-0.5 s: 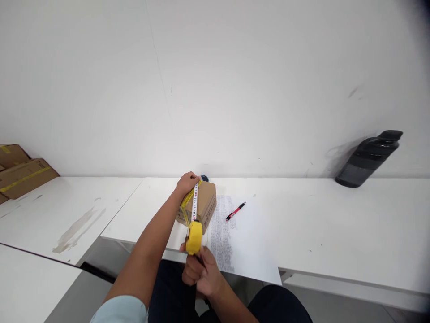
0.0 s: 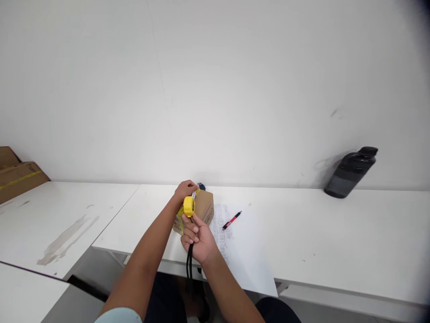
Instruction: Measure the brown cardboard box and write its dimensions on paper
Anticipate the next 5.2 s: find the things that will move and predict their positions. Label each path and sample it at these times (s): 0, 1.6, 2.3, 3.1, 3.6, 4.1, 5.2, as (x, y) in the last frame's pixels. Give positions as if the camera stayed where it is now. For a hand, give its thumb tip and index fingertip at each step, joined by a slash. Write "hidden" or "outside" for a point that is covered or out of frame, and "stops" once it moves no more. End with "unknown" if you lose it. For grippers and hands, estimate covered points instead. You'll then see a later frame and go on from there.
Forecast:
yellow tape measure: (189, 206) (204, 186) (205, 186) (206, 187) (206, 187) (205, 186) hidden
red and black pen: (232, 221) hidden (249, 233) stops
left hand: (199, 187)/(196, 189) (202, 175)/(202, 187) stops

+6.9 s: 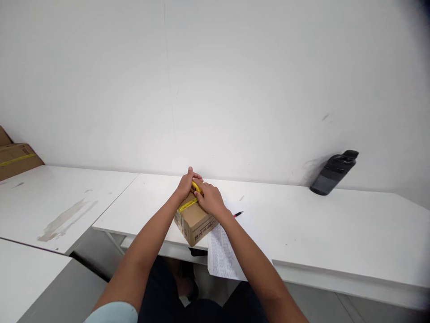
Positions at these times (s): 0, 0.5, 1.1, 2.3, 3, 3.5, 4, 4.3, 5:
yellow tape measure: (196, 188) (226, 212) (222, 211) (210, 195) (193, 183) (194, 193) (182, 196) (181, 198) (198, 198)
left hand: (190, 166)/(200, 178) (202, 179)/(202, 183) (201, 178)/(198, 182) (197, 178)/(196, 185) (182, 162)/(186, 165) (198, 224)/(170, 205) (177, 204)/(176, 198) (183, 212)/(177, 202) (182, 213)/(182, 202)
right hand: (197, 192)/(193, 179) (230, 216)/(223, 202) (226, 217)/(221, 201) (212, 198)/(210, 185) (197, 188)/(194, 177) (199, 195)/(194, 184) (188, 198)/(180, 186) (187, 198)/(178, 187) (203, 198)/(194, 187)

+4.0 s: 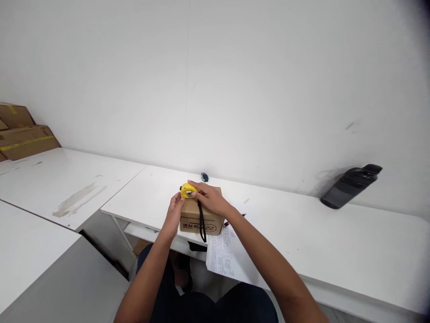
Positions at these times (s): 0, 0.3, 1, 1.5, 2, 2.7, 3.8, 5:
yellow tape measure: (188, 191) (187, 192) (203, 194) (233, 198) (235, 197) (186, 192) (194, 186) (168, 187)
small brown cardboard box: (201, 214) (202, 215) (204, 214) (205, 209) (205, 208) (204, 214) hidden (180, 208)
left hand: (182, 198)/(182, 192) (187, 206)/(182, 196) stops
right hand: (194, 193)/(187, 180) (192, 193)/(184, 181) (208, 195)/(200, 183) (241, 200)/(235, 187) (241, 200)/(236, 188) (192, 196)/(185, 184) (199, 191)/(199, 179) (176, 190)/(169, 180)

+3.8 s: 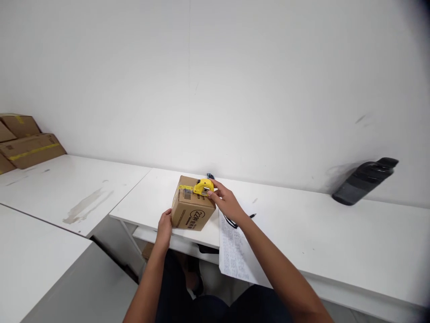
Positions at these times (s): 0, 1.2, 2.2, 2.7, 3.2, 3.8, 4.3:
yellow tape measure: (204, 188) (177, 190) (213, 187) (193, 192) (187, 191) (182, 190) (182, 190)
small brown cardboard box: hidden (190, 211) (188, 206) (190, 210) (191, 207) (192, 203) (192, 201)
red and black pen: (244, 221) (244, 221) (244, 221) (244, 221) (244, 221) (249, 211) (268, 229)
right hand: (209, 192)/(208, 181) (186, 192)/(178, 183) (220, 189)/(212, 178) (199, 193)/(193, 182) (221, 194)/(216, 186) (251, 218)/(247, 216) (254, 219)/(252, 234)

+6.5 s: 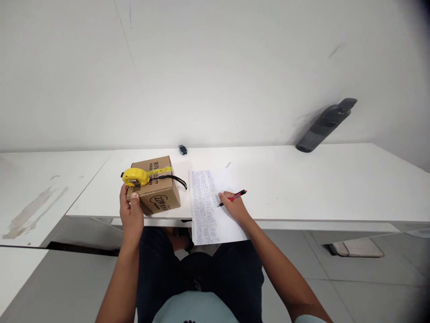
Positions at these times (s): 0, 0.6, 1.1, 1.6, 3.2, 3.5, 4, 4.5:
yellow tape measure: (136, 178) (136, 178) (136, 178) (136, 178) (159, 277) (154, 307) outside outside
small brown cardboard box: (155, 186) (154, 186) (154, 186) (155, 188) (158, 177) stops
red and black pen: (232, 197) (232, 197) (234, 198) (221, 199) (241, 163) stops
white paper with handwriting: (218, 207) (218, 207) (218, 207) (218, 207) hidden (242, 180) stops
left hand: (135, 193)/(125, 184) (134, 193)/(124, 184) (134, 193)/(125, 184) (134, 193)/(125, 184) (217, 265)/(218, 233) (215, 263)/(221, 260) (201, 269)/(210, 264) (117, 296)/(126, 293)
right hand: (220, 194)/(229, 203) (220, 193)/(229, 203) (221, 193)/(229, 203) (220, 192)/(217, 188) unknown

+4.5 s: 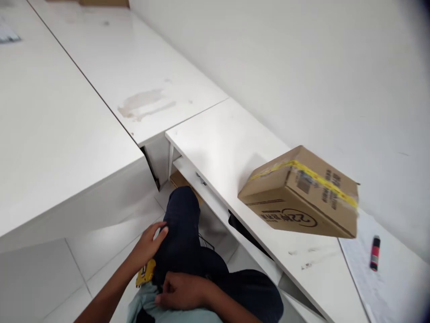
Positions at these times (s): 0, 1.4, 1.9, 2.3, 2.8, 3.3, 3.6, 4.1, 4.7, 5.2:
yellow tape measure: (145, 272) (263, 294) (261, 284) (259, 288) (282, 293) (315, 307) (292, 291) outside (386, 223) (342, 197)
right hand: (157, 308)/(162, 299) (296, 321)/outside (296, 316)/outside outside outside outside outside/(324, 322) outside outside outside/(428, 217)

